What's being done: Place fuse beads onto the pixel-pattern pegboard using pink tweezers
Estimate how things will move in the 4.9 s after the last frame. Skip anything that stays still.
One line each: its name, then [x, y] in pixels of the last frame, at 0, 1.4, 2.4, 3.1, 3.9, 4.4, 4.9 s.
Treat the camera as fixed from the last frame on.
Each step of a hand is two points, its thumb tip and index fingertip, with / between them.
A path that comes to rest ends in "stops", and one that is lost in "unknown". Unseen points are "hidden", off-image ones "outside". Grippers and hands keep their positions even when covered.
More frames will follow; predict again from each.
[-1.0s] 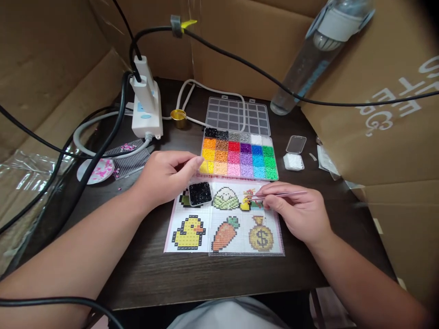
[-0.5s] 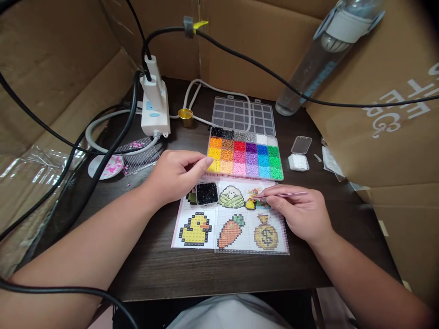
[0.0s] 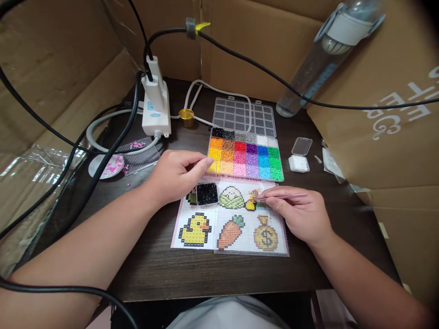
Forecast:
pink tweezers: [281, 196] [279, 194] [278, 195] [241, 187] [292, 174] [280, 199] [279, 199]
left hand: [211, 162]/[207, 172] [209, 162]/[206, 172] [210, 162]/[207, 172] [210, 162]/[200, 180] [209, 162]/[203, 174] [209, 162]/[205, 172] [209, 162]/[206, 171]
right hand: [265, 198]/[260, 197] [265, 196]/[260, 197] [263, 198]/[257, 199] [227, 190]/[223, 192] [276, 176]/[272, 174] [265, 201]/[261, 201] [264, 202]/[259, 202]

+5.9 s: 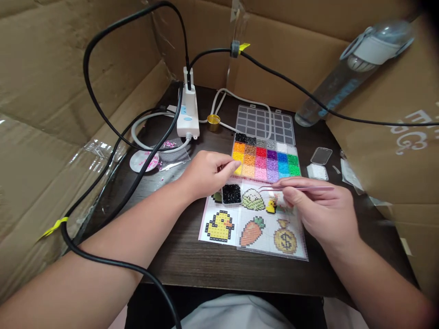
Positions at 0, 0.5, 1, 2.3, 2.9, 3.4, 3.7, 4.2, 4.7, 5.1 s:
pink tweezers: [295, 188] [305, 203] [304, 203] [317, 207] [312, 204] [312, 196] [310, 195] [309, 191] stops
right hand: [283, 188]/[280, 187] [291, 206]/[285, 205] [288, 206]/[283, 205] [301, 208]/[299, 206] [299, 206]/[296, 205] [299, 196]/[296, 195] [299, 194]/[293, 196] [297, 195]/[293, 195] stops

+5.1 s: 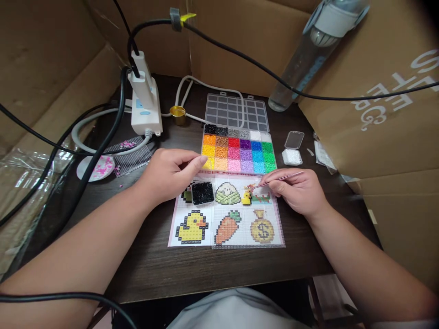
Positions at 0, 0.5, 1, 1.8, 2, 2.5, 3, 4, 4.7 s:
pink tweezers: [279, 180] [250, 177] [282, 181] [277, 182] [277, 182] [276, 174] [251, 176] [279, 186] [279, 187]
left hand: [206, 161]/[202, 171] [203, 162]/[197, 179] [204, 161]/[196, 178] [204, 161]/[200, 171] [204, 161]/[200, 171] [205, 162]/[200, 175] [202, 163]/[191, 182] [205, 160]/[199, 173] [205, 161]/[199, 173]
right hand: [267, 183]/[262, 185] [235, 181]/[231, 183] [270, 183]/[265, 182] [266, 187]/[261, 189] [265, 188]/[261, 189] [267, 176]/[262, 177] [238, 175]/[235, 182] [268, 189]/[263, 193] [268, 189]/[263, 193]

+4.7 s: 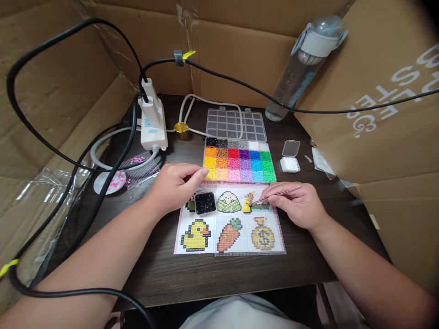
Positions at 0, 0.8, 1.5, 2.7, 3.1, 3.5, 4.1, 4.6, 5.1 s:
pink tweezers: [277, 195] [235, 193] [281, 196] [280, 194] [238, 194] [260, 186] [278, 199] [278, 200] [247, 191]
right hand: [267, 197]/[263, 201] [221, 196]/[216, 200] [270, 198]/[265, 202] [270, 195]/[266, 199] [227, 198]/[222, 203] [251, 187]/[246, 190] [268, 200]/[263, 203] [269, 200]/[264, 205] [235, 191]/[231, 197]

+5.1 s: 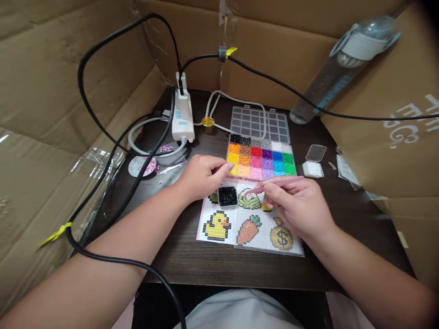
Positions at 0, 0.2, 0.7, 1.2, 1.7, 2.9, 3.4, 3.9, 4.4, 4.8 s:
pink tweezers: [276, 186] [265, 185] [309, 204] [306, 203] [305, 203] [308, 196] [307, 204] [304, 201] stops
right hand: [264, 185]/[257, 191] [252, 184]/[246, 193] [299, 204]/[295, 205] [294, 203]/[289, 205] [294, 203]/[289, 207] [297, 200]/[292, 199] [294, 204]/[290, 206] [293, 200]/[287, 202] stops

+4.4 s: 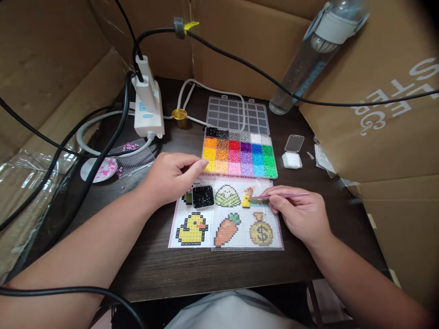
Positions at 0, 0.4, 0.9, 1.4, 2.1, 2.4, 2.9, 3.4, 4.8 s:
pink tweezers: [281, 196] [280, 197] [274, 187] [285, 184] [279, 191] [278, 191] [279, 191] [266, 187] [281, 228]
right hand: [270, 196]/[263, 199] [269, 195]/[262, 198] [255, 186]/[249, 190] [275, 184]/[269, 183] [266, 192]/[259, 195] [265, 192]/[259, 195] [264, 193]/[258, 195] [249, 188]/[245, 192] [266, 219]/[257, 216]

